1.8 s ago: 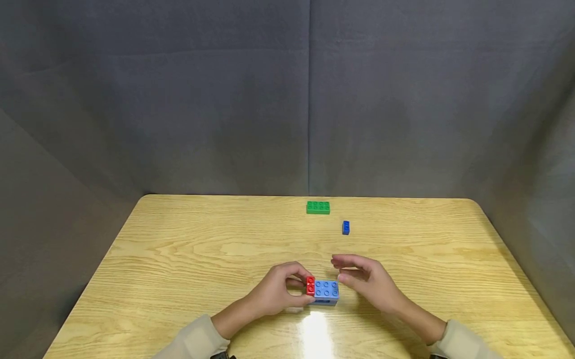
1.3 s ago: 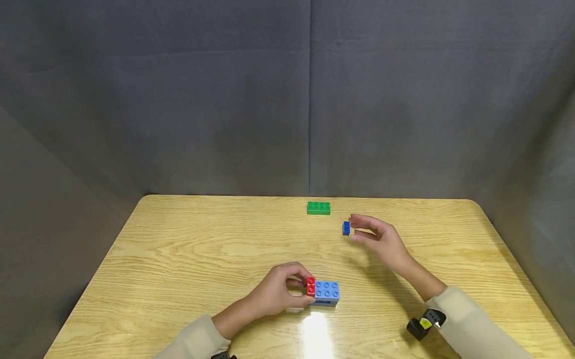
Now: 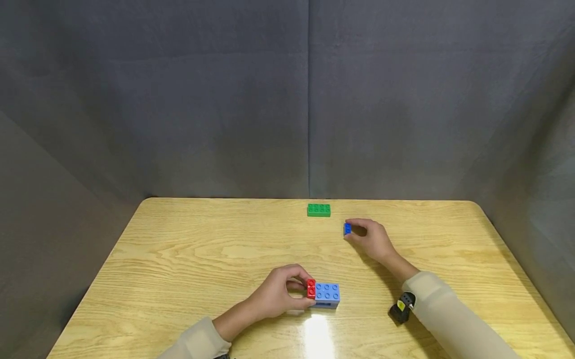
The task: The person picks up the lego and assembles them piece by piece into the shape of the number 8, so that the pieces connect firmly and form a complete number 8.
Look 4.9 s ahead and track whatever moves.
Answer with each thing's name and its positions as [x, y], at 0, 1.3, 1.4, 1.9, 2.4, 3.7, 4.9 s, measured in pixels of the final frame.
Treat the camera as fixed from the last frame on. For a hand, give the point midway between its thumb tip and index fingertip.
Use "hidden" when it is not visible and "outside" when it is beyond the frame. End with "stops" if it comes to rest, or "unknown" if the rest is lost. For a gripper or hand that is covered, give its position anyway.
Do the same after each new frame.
small dark blue lego brick: [348, 229] [350, 254] [349, 259] [342, 283] [339, 290] stops
right hand: [344, 225] [345, 250] [343, 255] [337, 278] [333, 284] stops

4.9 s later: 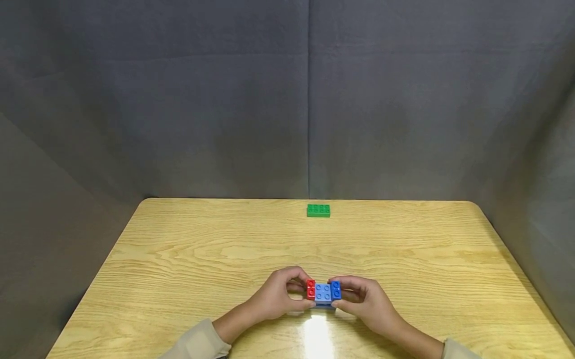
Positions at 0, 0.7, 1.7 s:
left hand: [313, 289] [310, 259] unknown

